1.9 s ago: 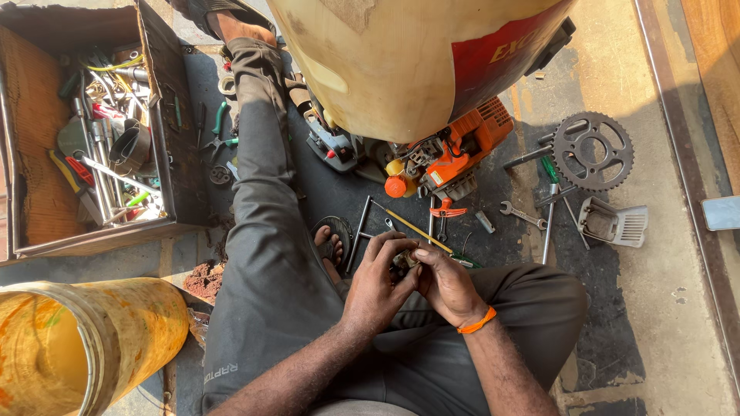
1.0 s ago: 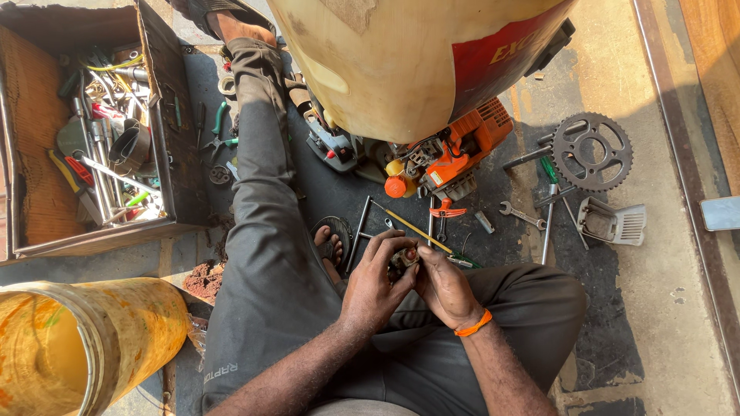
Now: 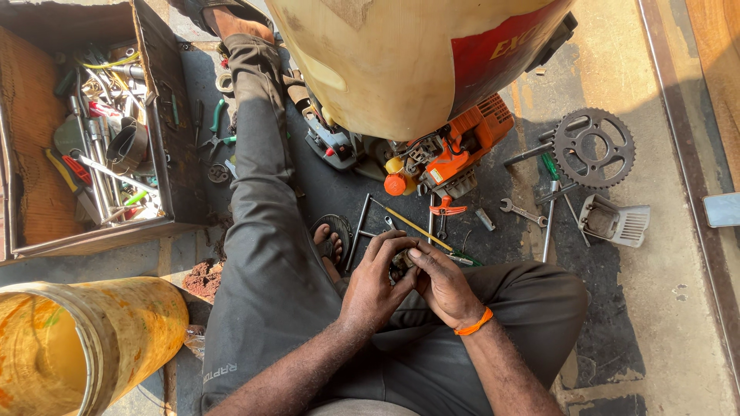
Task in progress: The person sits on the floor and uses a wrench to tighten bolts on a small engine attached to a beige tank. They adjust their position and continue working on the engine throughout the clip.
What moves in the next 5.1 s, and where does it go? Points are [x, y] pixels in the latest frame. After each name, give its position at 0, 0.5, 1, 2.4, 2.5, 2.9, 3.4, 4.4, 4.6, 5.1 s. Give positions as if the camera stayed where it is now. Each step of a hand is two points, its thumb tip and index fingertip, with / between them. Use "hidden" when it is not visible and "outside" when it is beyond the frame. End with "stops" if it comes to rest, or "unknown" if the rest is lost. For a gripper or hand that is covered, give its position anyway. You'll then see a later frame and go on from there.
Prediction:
small metal carburetor: [399, 266] [397, 266] [399, 265] [386, 171] [388, 172] [387, 172] [391, 170] [403, 221] [379, 187] [385, 175]
left hand: [419, 271]/[412, 239] [416, 266]/[409, 236] [402, 246]/[398, 237] [395, 179]/[386, 162] [395, 181]/[387, 162] [397, 180]/[387, 163] [402, 178]/[386, 162] [396, 218]/[402, 214] [378, 187]/[383, 179] [378, 174]/[382, 162]
right hand: [416, 251]/[397, 242] [411, 247]/[394, 240] [399, 268]/[399, 221] [386, 253]/[399, 241] [385, 251]/[397, 239] [384, 254]/[396, 242] [384, 254]/[396, 242] [400, 239]/[411, 214] [402, 233]/[409, 226] [387, 246]/[394, 240]

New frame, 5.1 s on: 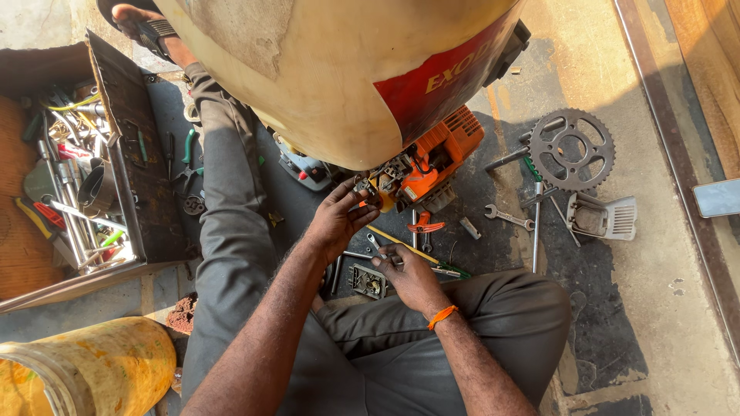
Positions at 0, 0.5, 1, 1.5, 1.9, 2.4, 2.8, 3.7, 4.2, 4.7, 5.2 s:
small metal carburetor: [365, 190] [371, 186] [374, 185] [384, 182] [380, 182] [387, 180] stops
black rectangular air filter housing: [368, 282] [368, 282] [368, 282] [368, 282] [368, 282] [368, 282] [368, 282] [368, 282] [365, 278] [359, 254] [351, 203]
left hand: [357, 190]/[362, 176] [366, 188]/[368, 176] [371, 182]/[374, 177] [385, 177]/[381, 173] [367, 169]/[375, 176] [372, 176]/[379, 182] [381, 179]/[389, 186] [385, 217]/[376, 218] [368, 260]/[350, 247] [381, 270]/[359, 230] [369, 214]/[363, 192]
right hand: [373, 262]/[381, 253] [373, 264]/[382, 254] [371, 265]/[382, 255] [372, 266]/[381, 256] [373, 266]/[383, 255] [373, 264]/[382, 255] [374, 263]/[385, 253] [393, 257]/[399, 250] [384, 275]/[390, 260] [398, 240]/[391, 236] [398, 225]/[396, 225]

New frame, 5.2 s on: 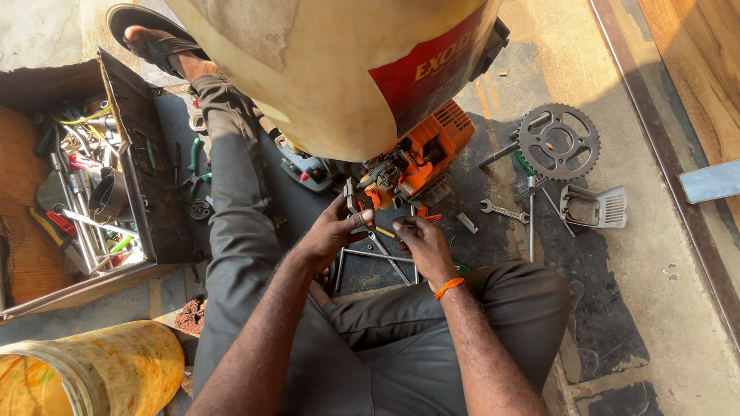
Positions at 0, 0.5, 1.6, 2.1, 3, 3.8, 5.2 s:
black rectangular air filter housing: [351, 200] [366, 228] [374, 185] stops
left hand: [369, 213]/[363, 193] [375, 252]/[375, 229] [401, 200]/[362, 170] [404, 201]/[363, 168] [403, 200]/[361, 165] [403, 198]/[367, 167] [404, 200]/[377, 166]
right hand: [397, 224]/[396, 225] [388, 223]/[385, 214] [382, 230]/[380, 234] [378, 238]/[378, 235] [372, 244]/[379, 230] [414, 185]/[424, 178] [425, 199]/[446, 143]

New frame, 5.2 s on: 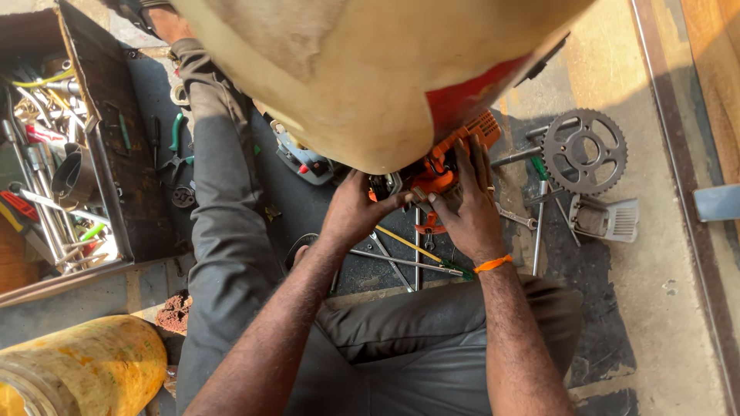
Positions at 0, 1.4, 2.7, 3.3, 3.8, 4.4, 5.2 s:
black rectangular air filter housing: [387, 184] [356, 194] [359, 196] [361, 195] [369, 195] [390, 190] hidden
left hand: [411, 199]/[383, 157] [380, 205]/[361, 172] [372, 211]/[357, 176] [372, 212]/[350, 177] [382, 210]/[356, 180] [401, 203]/[375, 162] unknown
right hand: [432, 197]/[462, 140] [403, 199]/[448, 144] [401, 201]/[446, 146] [400, 201]/[446, 146] [403, 202]/[447, 146] [416, 196]/[460, 139] [414, 192]/[461, 132]

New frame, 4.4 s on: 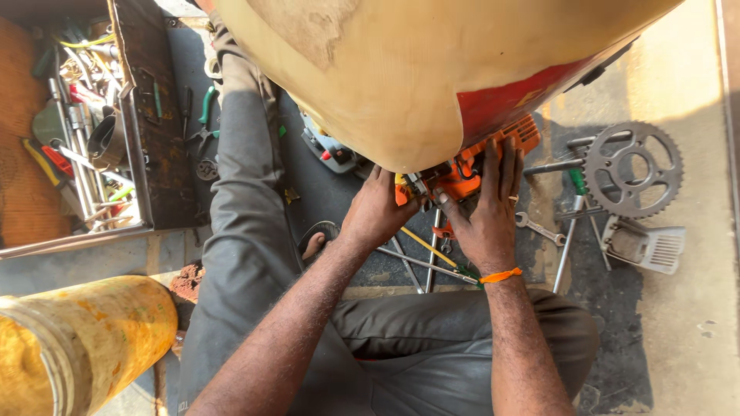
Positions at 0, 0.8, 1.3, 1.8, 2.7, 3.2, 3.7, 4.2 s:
black rectangular air filter housing: [413, 186] hidden hidden hidden hidden hidden hidden [428, 171]
right hand: [440, 195]/[494, 140] [438, 191]/[497, 133] [434, 189]/[493, 133] [433, 190]/[494, 134] [433, 191]/[495, 134] [434, 193]/[495, 135] [433, 188]/[496, 134] [426, 194]/[507, 133]

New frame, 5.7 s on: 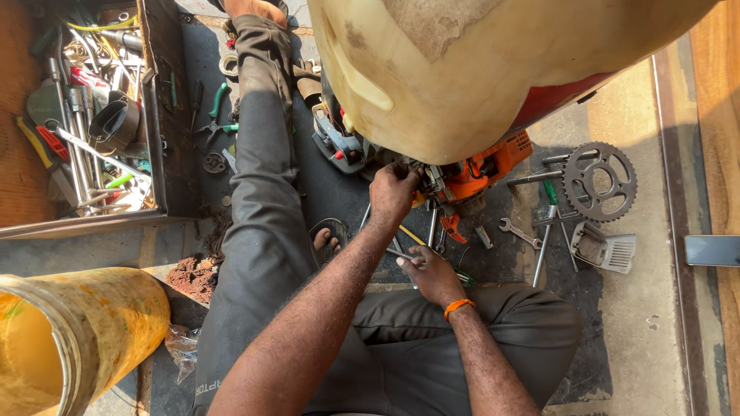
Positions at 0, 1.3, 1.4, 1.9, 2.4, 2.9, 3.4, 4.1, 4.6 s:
black rectangular air filter housing: [431, 181] [430, 179] [431, 178] [428, 177] [429, 179] [424, 171] [424, 173] [422, 162] [422, 162]
left hand: [420, 171]/[411, 176] [429, 183]/[425, 189] [428, 183]/[424, 191] [423, 182]/[418, 181] [424, 188]/[416, 185] [431, 188]/[417, 181] [419, 191]/[408, 187] [72, 224]/[87, 217] [213, 255]/[216, 210]
right hand: [400, 263]/[416, 250] [398, 262]/[408, 246] [397, 262]/[407, 247] [397, 260]/[406, 248] [394, 261]/[406, 246] [433, 185]/[500, 155] [440, 179]/[492, 152] [358, 269]/[388, 267] [399, 314]/[433, 307]

